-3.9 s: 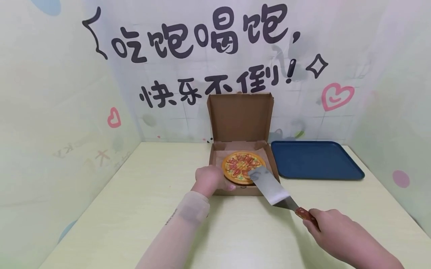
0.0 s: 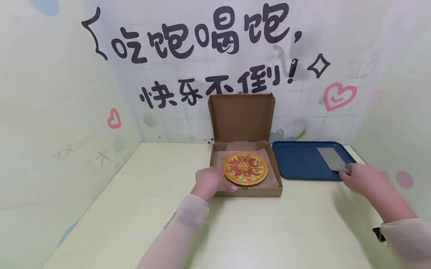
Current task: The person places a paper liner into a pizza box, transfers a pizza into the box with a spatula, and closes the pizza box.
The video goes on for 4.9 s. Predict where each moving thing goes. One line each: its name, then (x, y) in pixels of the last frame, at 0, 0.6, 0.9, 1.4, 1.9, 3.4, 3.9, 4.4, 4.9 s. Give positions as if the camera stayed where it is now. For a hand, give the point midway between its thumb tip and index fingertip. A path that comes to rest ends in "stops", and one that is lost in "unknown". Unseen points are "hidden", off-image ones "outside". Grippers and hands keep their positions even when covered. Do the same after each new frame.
cardboard pizza box: (243, 146) (243, 146) (243, 146) (243, 146) (242, 146) (245, 162) (244, 167) stops
left hand: (222, 180) (222, 179) (221, 178) (212, 145) (198, 95) (204, 135) (210, 171) (211, 178) (215, 176)

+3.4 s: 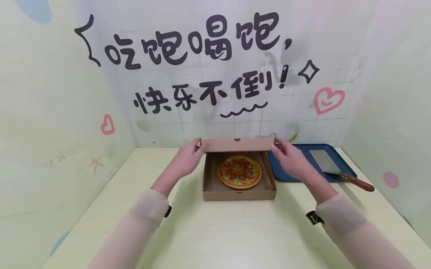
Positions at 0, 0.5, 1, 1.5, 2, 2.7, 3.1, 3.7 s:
left hand: (199, 139) (205, 175) (206, 182) (210, 180) (220, 188) (220, 192) (220, 194) (221, 198)
right hand: (267, 141) (261, 170) (260, 179) (254, 180) (249, 187) (249, 191) (250, 193) (250, 196)

